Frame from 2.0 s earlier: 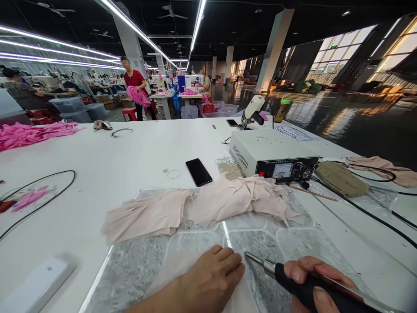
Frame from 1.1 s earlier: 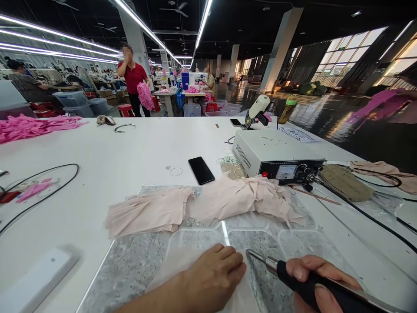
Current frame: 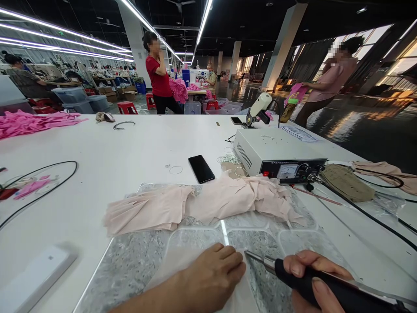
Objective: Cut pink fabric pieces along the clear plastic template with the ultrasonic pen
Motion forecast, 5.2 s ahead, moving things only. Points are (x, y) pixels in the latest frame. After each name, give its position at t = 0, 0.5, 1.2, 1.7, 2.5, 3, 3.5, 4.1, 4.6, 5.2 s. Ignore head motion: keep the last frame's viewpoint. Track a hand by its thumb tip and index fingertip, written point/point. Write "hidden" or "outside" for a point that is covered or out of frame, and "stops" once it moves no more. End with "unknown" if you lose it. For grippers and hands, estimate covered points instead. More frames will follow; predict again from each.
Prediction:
black ultrasonic cutting pen: (321, 285) (336, 291) (362, 300) (374, 309) (358, 294) (372, 312) (367, 307) outside outside outside
pale pink fabric piece: (199, 283) (198, 281) (202, 279) (214, 279) (213, 275) (214, 278) (214, 277) (213, 278) (215, 279) (219, 283)
left hand: (239, 277)/(242, 272) (238, 276)/(243, 272) (240, 273)/(250, 269) (245, 281)/(252, 270) (245, 285)/(254, 277) (245, 285)/(254, 279) (243, 282)/(254, 278) (245, 283)/(256, 280) (247, 284)/(257, 282) (243, 286)/(254, 283)

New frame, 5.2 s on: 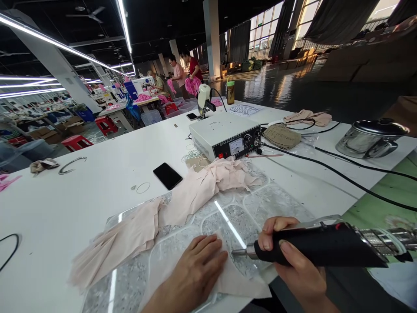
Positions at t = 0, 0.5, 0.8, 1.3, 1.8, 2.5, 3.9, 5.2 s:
black ultrasonic cutting pen: (309, 246) (307, 245) (302, 245) (297, 240) (308, 247) (299, 243) (330, 280) (293, 269)
pale pink fabric piece: (199, 276) (198, 274) (197, 274) (197, 274) (196, 268) (194, 270) (191, 273) (192, 277)
left hand: (219, 266)/(229, 257) (218, 267)/(229, 258) (219, 267)/(230, 259) (217, 265)/(228, 257) (214, 262)/(222, 254) (216, 267)/(225, 257) (225, 283)/(233, 272) (230, 290)/(233, 277)
right hand: (282, 237)/(278, 233) (279, 236)/(276, 232) (274, 237)/(271, 233) (270, 233)/(269, 231) (282, 238)/(277, 232) (273, 235)/(270, 230) (303, 265)/(294, 257) (281, 259)/(277, 253)

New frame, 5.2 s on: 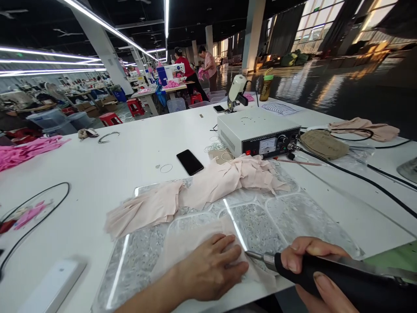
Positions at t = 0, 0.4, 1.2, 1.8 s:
black ultrasonic cutting pen: (332, 277) (314, 272) (332, 273) (340, 278)
right hand: (316, 264)/(313, 257) (307, 263)/(308, 256) (306, 254)/(307, 252) (313, 259)/(313, 257)

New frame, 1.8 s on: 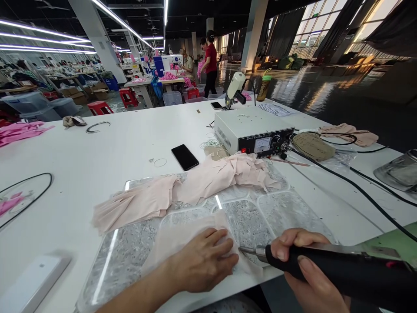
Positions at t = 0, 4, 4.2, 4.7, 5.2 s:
black ultrasonic cutting pen: (326, 268) hidden (379, 288) (378, 281) (373, 269)
pale pink fabric piece: (197, 247) (142, 236) stops
pale pink fabric piece: hidden (222, 228) (226, 239) (230, 236) (230, 249)
left hand: (234, 270)/(237, 258) (238, 235)/(239, 239) (220, 270)/(223, 278) (232, 253)/(240, 239) (229, 253)/(243, 252)

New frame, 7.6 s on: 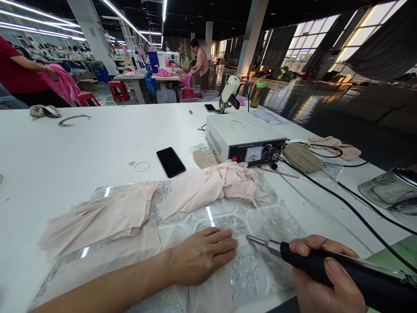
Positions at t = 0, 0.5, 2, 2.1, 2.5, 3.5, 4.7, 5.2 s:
black ultrasonic cutting pen: (335, 270) (332, 267) (324, 270) (329, 275) (330, 283) (314, 275) (348, 300) outside
pale pink fabric piece: (207, 272) (205, 275) (204, 277) (204, 278) (205, 278) (202, 282) (209, 271) (205, 262)
left hand: (225, 262)/(236, 254) (225, 263)/(233, 257) (225, 269)/(233, 261) (225, 269)/(233, 261) (226, 269)/(233, 261) (219, 273)/(224, 268) (216, 285)/(214, 283) (216, 268)/(216, 272)
right hand: (325, 258)/(329, 255) (323, 256)/(327, 255) (310, 256)/(312, 253) (316, 260)/(317, 255) (317, 265)/(318, 263) (292, 256)/(294, 252) (324, 272)/(325, 266) (336, 286)/(333, 274)

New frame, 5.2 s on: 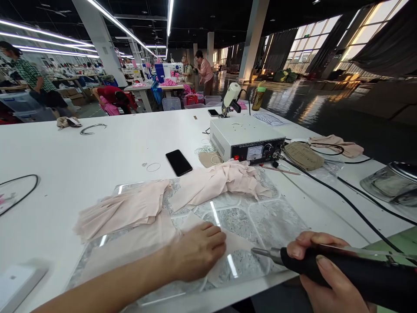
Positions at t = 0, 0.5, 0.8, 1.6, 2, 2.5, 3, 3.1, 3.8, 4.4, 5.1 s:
black ultrasonic cutting pen: (338, 270) (344, 278) (338, 271) hidden hidden (300, 256) (298, 255) (298, 255) (290, 244) (320, 268) (350, 288)
pale pink fabric piece: (212, 244) (211, 239) (211, 237) (216, 245) (213, 245) (213, 244) (213, 243) (212, 243) (211, 244) (217, 249) (224, 244)
left hand: (222, 248)/(222, 253) (225, 252)/(232, 250) (224, 252)/(231, 252) (229, 273)/(237, 254) (229, 280)/(234, 259) (231, 279)/(233, 259) (231, 280)/(233, 260) (231, 280)/(234, 260) (231, 278)/(233, 258) (217, 236)/(222, 233) (218, 238)/(222, 237)
right hand: (318, 251)/(317, 243) (324, 259)/(321, 250) (313, 253)/(309, 245) unknown

